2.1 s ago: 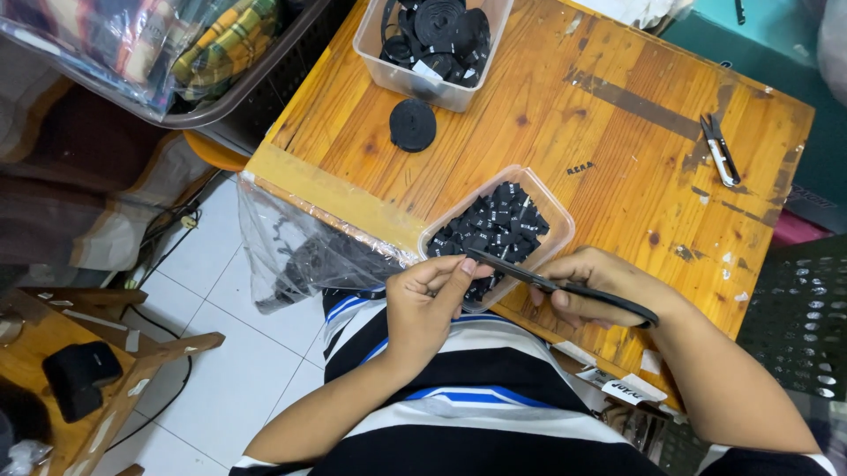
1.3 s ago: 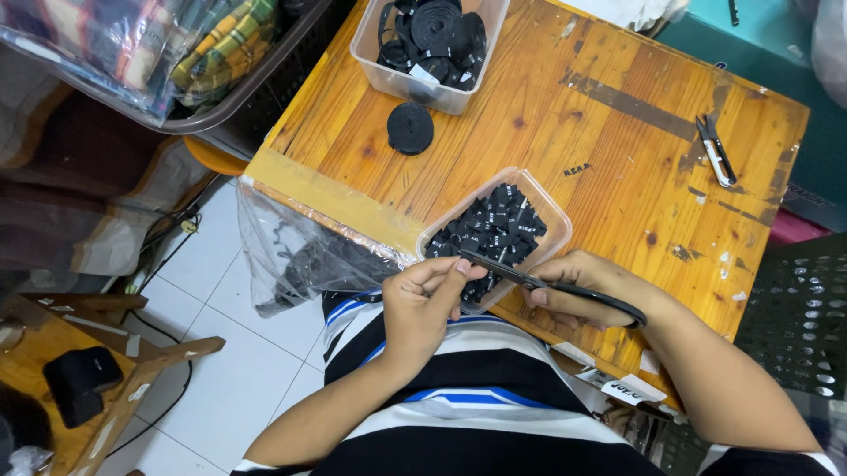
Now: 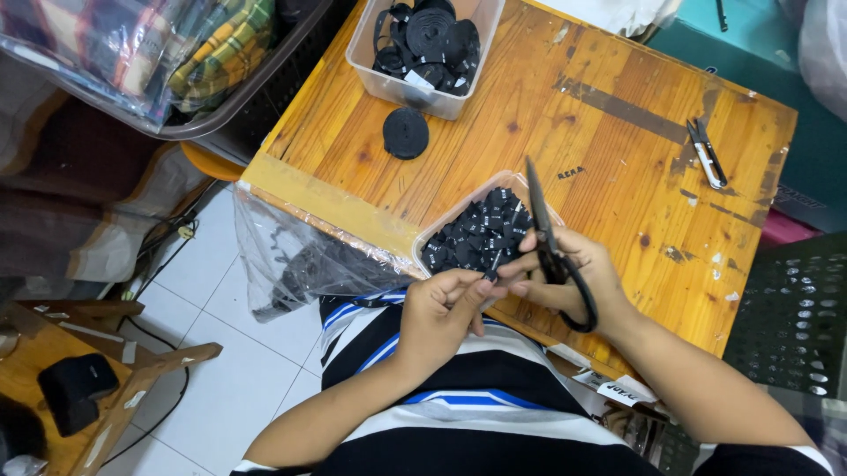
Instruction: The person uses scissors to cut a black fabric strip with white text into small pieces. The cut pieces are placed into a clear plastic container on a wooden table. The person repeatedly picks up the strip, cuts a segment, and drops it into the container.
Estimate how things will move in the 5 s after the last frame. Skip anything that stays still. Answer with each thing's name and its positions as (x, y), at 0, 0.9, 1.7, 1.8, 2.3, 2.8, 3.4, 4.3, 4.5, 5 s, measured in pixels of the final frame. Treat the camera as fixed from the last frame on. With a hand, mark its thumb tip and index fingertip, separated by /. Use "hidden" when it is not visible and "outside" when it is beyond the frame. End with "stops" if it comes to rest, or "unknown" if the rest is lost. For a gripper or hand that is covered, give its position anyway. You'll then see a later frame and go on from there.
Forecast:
large black scissors: (553, 257) (572, 233) (542, 289) (538, 290) (529, 290) stops
black fabric label strip: (491, 278) (503, 272) (449, 247) (453, 248) (457, 257) stops
left hand: (492, 280)/(501, 281) (494, 287)/(502, 282) (440, 256)/(449, 247) (445, 258)/(456, 251) (455, 264)/(461, 258) stops
right hand: (511, 287)/(520, 247) (528, 259)/(545, 223) (543, 354)/(525, 311) (540, 351)/(520, 311) (523, 313)/(509, 302) (522, 302)/(513, 314) (516, 296)/(511, 313) (515, 302)/(512, 314) stops

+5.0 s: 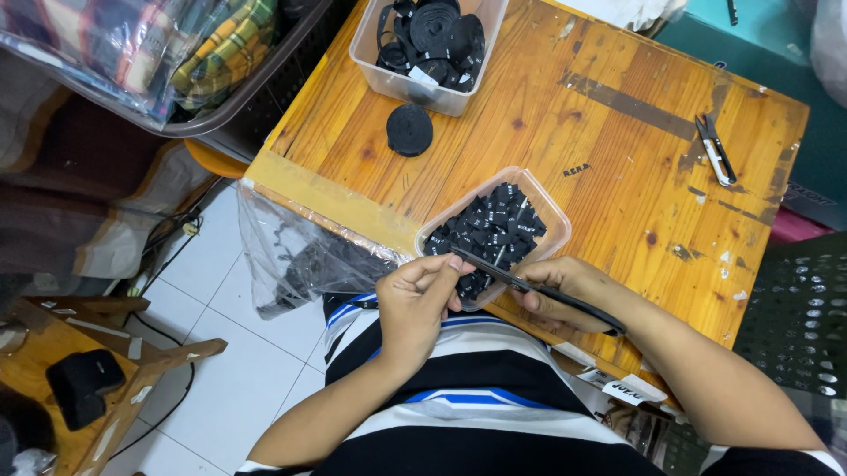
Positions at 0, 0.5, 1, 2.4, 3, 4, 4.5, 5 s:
large black scissors: (532, 286) (532, 287) (533, 286) (564, 248) (565, 247) (552, 289) (543, 288) (541, 288)
black fabric label strip: (459, 257) (460, 257) (460, 257) (487, 271) (510, 279) (462, 252) (468, 259) (468, 260)
left hand: (456, 263)/(459, 258) (456, 263)/(459, 258) (456, 264)/(459, 255) (479, 268)/(490, 270) (512, 287)/(519, 285) (459, 261)/(466, 255) (466, 266)/(472, 256) (466, 266)/(470, 255)
right hand: (514, 300)/(512, 314) (512, 302)/(513, 316) (514, 303)/(516, 315) (525, 279)/(530, 238) (516, 277)/(535, 242) (572, 329)/(539, 310) (541, 296)/(526, 314) (532, 300)/(527, 317)

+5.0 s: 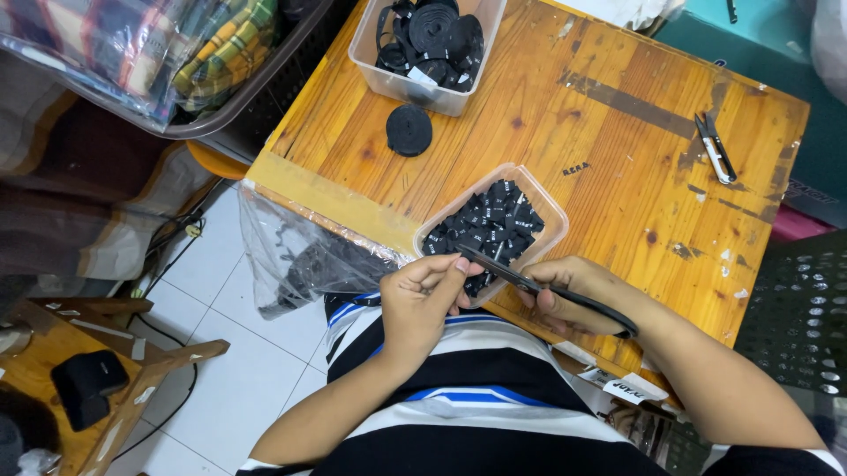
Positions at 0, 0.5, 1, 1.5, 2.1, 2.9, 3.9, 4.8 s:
large black scissors: (540, 286) (538, 286) (537, 287) (537, 288) (537, 290) (562, 260) (579, 236) (546, 291)
black fabric label strip: (467, 258) (465, 259) (464, 259) (464, 260) (464, 260) (504, 279) (512, 272) (465, 247)
left hand: (465, 264)/(469, 253) (463, 264)/(466, 255) (463, 263)/(467, 255) (460, 262)/(467, 256) (462, 263)/(466, 255) (505, 286)/(513, 287) (500, 286)/(505, 277) (460, 257)/(464, 250)
right hand: (531, 298)/(526, 315) (531, 299)/(525, 315) (526, 304)/(524, 318) (524, 310)/(527, 320) (525, 320)/(528, 321) (512, 292)/(527, 254) (533, 267)/(554, 230) (536, 334)/(531, 308)

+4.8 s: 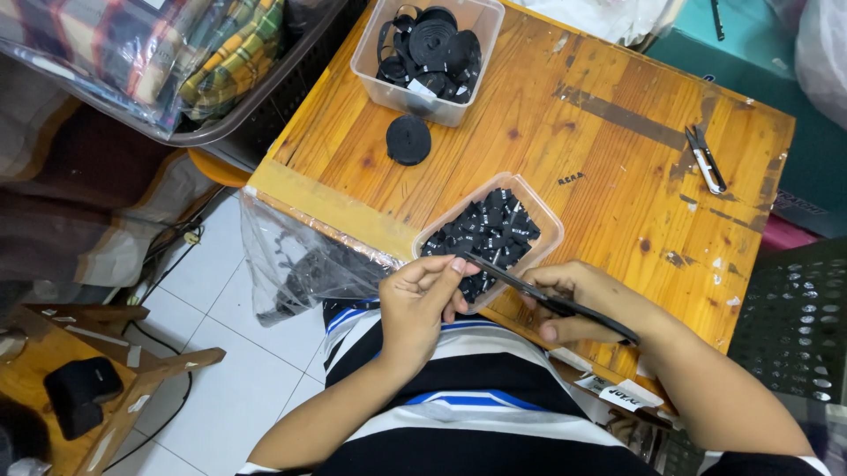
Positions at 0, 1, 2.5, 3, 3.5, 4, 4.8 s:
large black scissors: (543, 296) (533, 291) (534, 295) (534, 297) (535, 297) (532, 296) (560, 252)
black fabric label strip: (463, 253) (468, 267) (465, 269) (464, 271) (464, 271) (463, 270) (489, 282)
left hand: (458, 262)/(462, 256) (465, 270)/(469, 268) (461, 273)/(465, 273) (460, 272)/(466, 275) (459, 272)/(465, 275) (459, 270)/(464, 274) (484, 284)/(492, 287)
right hand: (533, 338)/(528, 313) (519, 300)/(526, 323) (517, 316)/(523, 329) (518, 320)/(524, 330) (518, 319)/(522, 328) (516, 320)/(522, 327) (519, 287)/(530, 253)

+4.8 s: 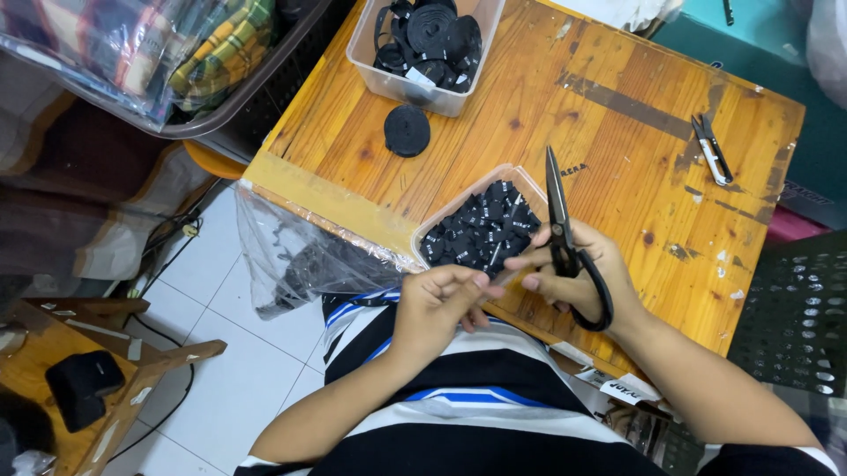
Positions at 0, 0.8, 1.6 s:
large black scissors: (562, 246) (585, 233) (562, 281)
black fabric label strip: (490, 276) (514, 272) (451, 247)
left hand: (484, 279)/(492, 281) (504, 291)/(511, 286) (447, 260)/(453, 254)
right hand: (519, 281)/(531, 246) (532, 267)/(557, 228) (567, 333)/(550, 299)

